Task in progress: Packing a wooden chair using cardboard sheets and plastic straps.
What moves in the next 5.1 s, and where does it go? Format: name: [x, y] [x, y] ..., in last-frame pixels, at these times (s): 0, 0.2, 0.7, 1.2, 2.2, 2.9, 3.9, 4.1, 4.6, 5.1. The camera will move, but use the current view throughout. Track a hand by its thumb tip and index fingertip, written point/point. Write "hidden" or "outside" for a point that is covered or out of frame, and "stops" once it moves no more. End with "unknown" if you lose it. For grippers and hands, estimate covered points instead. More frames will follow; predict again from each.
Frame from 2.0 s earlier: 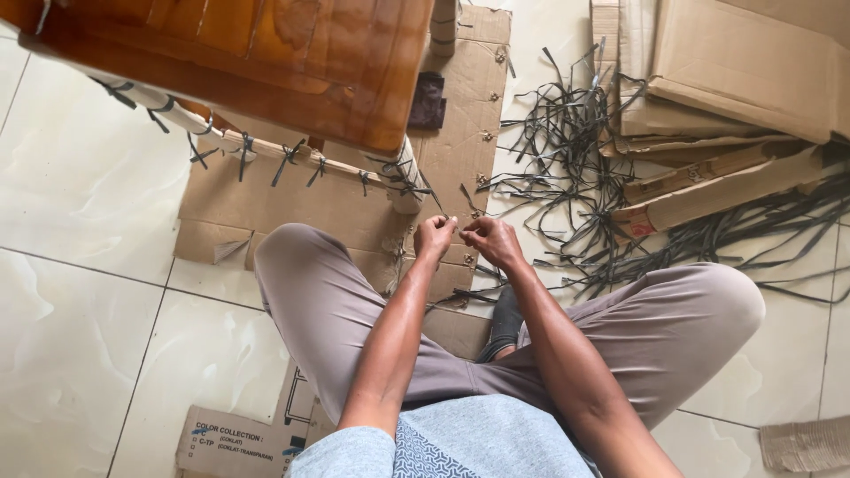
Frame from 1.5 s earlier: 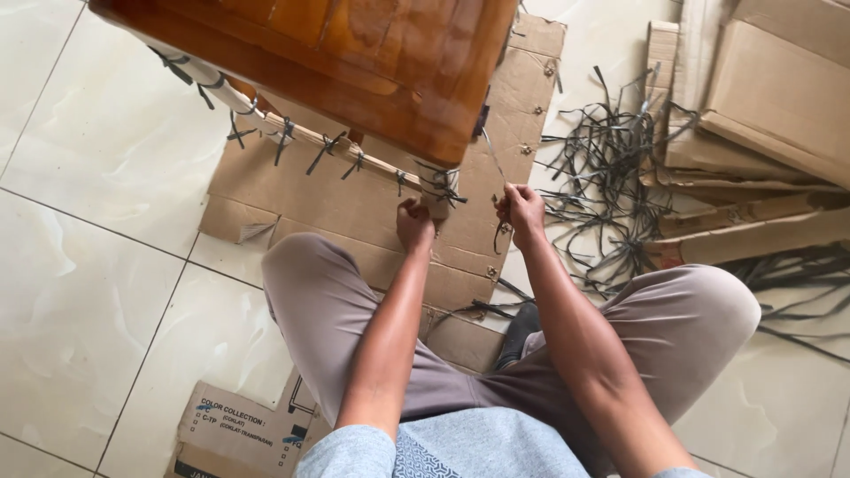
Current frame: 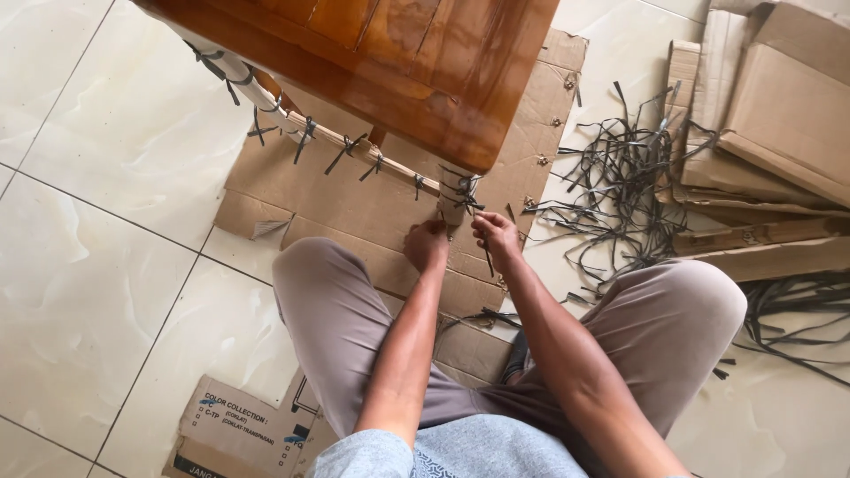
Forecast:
black plastic strap: [475, 223] [456, 239] [458, 240] [459, 231] [460, 227] stops
left hand: [442, 223]/[441, 226] [453, 226]/[449, 223] [457, 223]/[456, 228] [460, 228]/[455, 228] [455, 228]/[456, 230] [457, 227]/[456, 226] [452, 236]/[451, 241] [445, 227]/[440, 230] [439, 219]/[434, 225] [442, 232]/[451, 220]
right hand: [475, 217]/[477, 214] [465, 233]/[467, 228] [460, 254]/[455, 250] [472, 244]/[464, 231] [463, 230]/[463, 230] [464, 229]/[465, 224] [468, 231]/[470, 229] [473, 225]/[478, 223] [478, 222]/[485, 223] [468, 233]/[466, 226]

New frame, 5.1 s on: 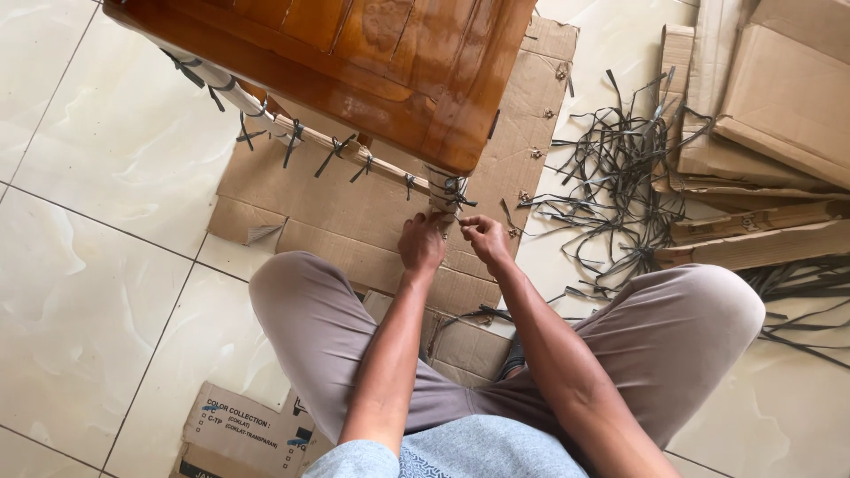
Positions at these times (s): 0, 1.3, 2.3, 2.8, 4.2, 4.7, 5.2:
left hand: [436, 230]/[444, 218] [449, 220]/[446, 220] [451, 220]/[447, 222] [449, 224]/[444, 222] [448, 217]/[446, 212] [449, 214]/[449, 209] [381, 138]/[353, 122]
right hand: [462, 230]/[460, 223] [450, 229]/[449, 226] [454, 224]/[454, 217] [452, 233]/[447, 223] [454, 234]/[455, 238] [477, 227]/[478, 225] [539, 89]/[537, 88]

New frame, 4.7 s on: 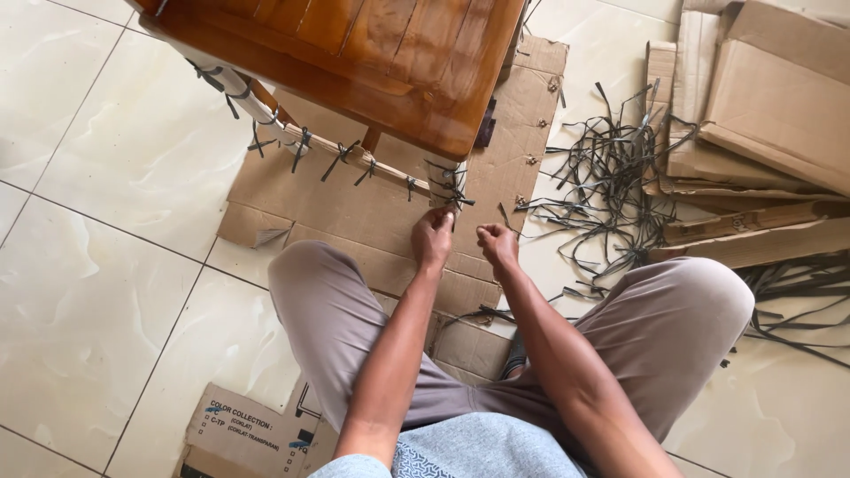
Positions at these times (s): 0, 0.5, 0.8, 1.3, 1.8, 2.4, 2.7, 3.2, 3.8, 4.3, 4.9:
wooden chair: [352, 69] [352, 69] [356, 34] [341, 15] [319, 10] [325, 22] [336, 26] [339, 23] [345, 28] [343, 16] [333, 1]
left hand: [450, 217]/[449, 213] [384, 138]/[359, 125] [427, 110]/[364, 91] [393, 90]/[343, 73] [313, 78]/[281, 54] [356, 80]/[316, 67] [369, 84]/[329, 68] [367, 96]/[335, 78] [353, 132]/[347, 119] [363, 142]/[352, 125] [282, 84]/[289, 95]
right hand: [477, 232]/[478, 230] [532, 96]/[530, 96] [519, 50]/[498, 46] [475, 52]/[461, 47] [487, 45]/[476, 44] [496, 38]/[491, 40] [500, 30]/[493, 33] [535, 40]/[527, 39] [519, 22]/outside outside outside

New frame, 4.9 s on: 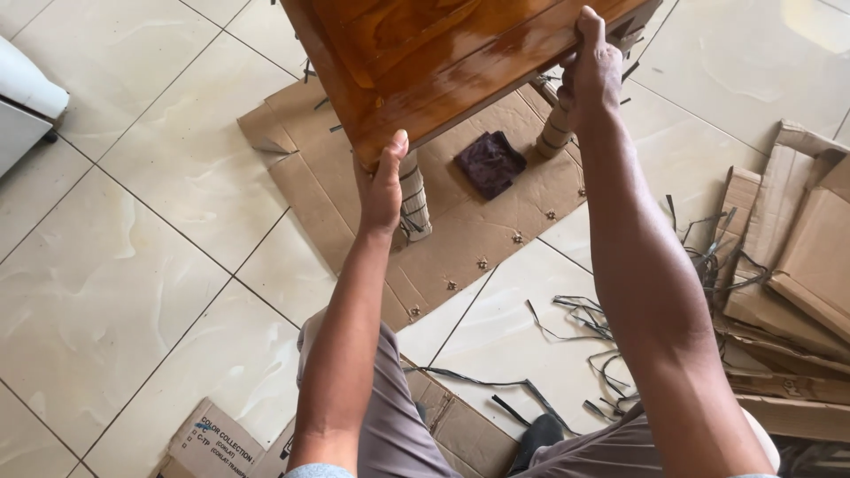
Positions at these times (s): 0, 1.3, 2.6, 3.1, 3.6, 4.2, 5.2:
wooden chair: [452, 60] [583, 127] [522, 123] stops
folded cardboard strip with red and blue print: [793, 394] [793, 394] [793, 394] [793, 394] [793, 394] [833, 376] [821, 355]
left hand: [400, 142]/[402, 152] [427, 207]/[431, 192] [552, 371]/[561, 351] [555, 372]/[557, 356] [553, 372]/[557, 355] [556, 374]/[559, 357] [550, 364]/[554, 351]
right hand: [592, 14]/[577, 54] [693, 187]/[657, 221] [583, 350]/[584, 348] [617, 354]/[622, 349] [620, 369]/[626, 368] [676, 357]/[686, 355] [721, 366]/[736, 368]

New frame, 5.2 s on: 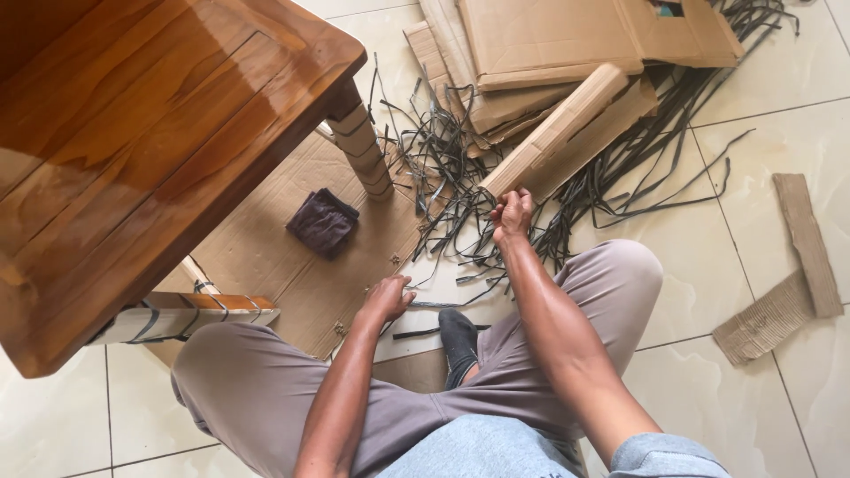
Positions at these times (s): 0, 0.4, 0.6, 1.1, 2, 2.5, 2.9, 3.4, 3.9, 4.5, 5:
black plastic strap: hidden hidden [451, 211] [428, 196] [307, 277] [304, 318] [303, 310] [313, 249] [262, 268] [250, 280] [265, 263]
left hand: [411, 295]/[410, 281] [405, 294]/[403, 282] [403, 296]/[401, 283] [389, 298]/[387, 284] [320, 290]/[321, 289] [294, 309]/[294, 307] [294, 301]/[296, 302] [229, 314]/[228, 314] [229, 298]/[231, 285] [228, 304]/[223, 298] [247, 301]/[248, 298]
right hand: [505, 194]/[516, 186] [477, 202]/[481, 191] [449, 213]/[451, 203] [428, 205]/[431, 195] [325, 309]/[326, 302] [326, 331]/[330, 329] [305, 317]/[303, 309] [323, 255]/[330, 260] [275, 259]/[279, 258] [275, 255]/[283, 259] [280, 279]/[280, 276]

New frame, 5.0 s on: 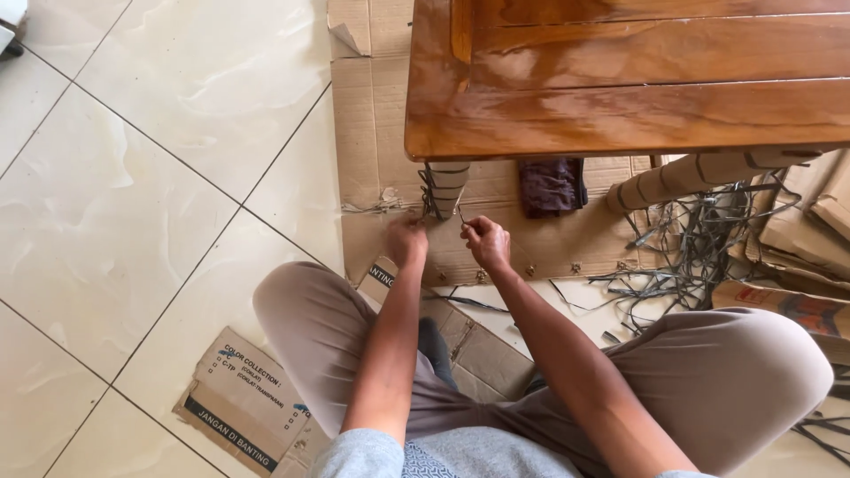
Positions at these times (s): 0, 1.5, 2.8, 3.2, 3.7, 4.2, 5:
black plastic strap: [458, 206] [452, 228] [440, 233] stops
left hand: [418, 221]/[419, 220] [442, 243]/[441, 242] [432, 244]/[432, 237] [435, 241]/[434, 237] [435, 229]/[439, 233] stops
right hand: [462, 229]/[461, 226] [444, 257]/[446, 261] [441, 238]/[448, 239] [437, 241]/[439, 239] [441, 239]/[443, 239] [443, 238]/[444, 236] [439, 244]/[437, 239]

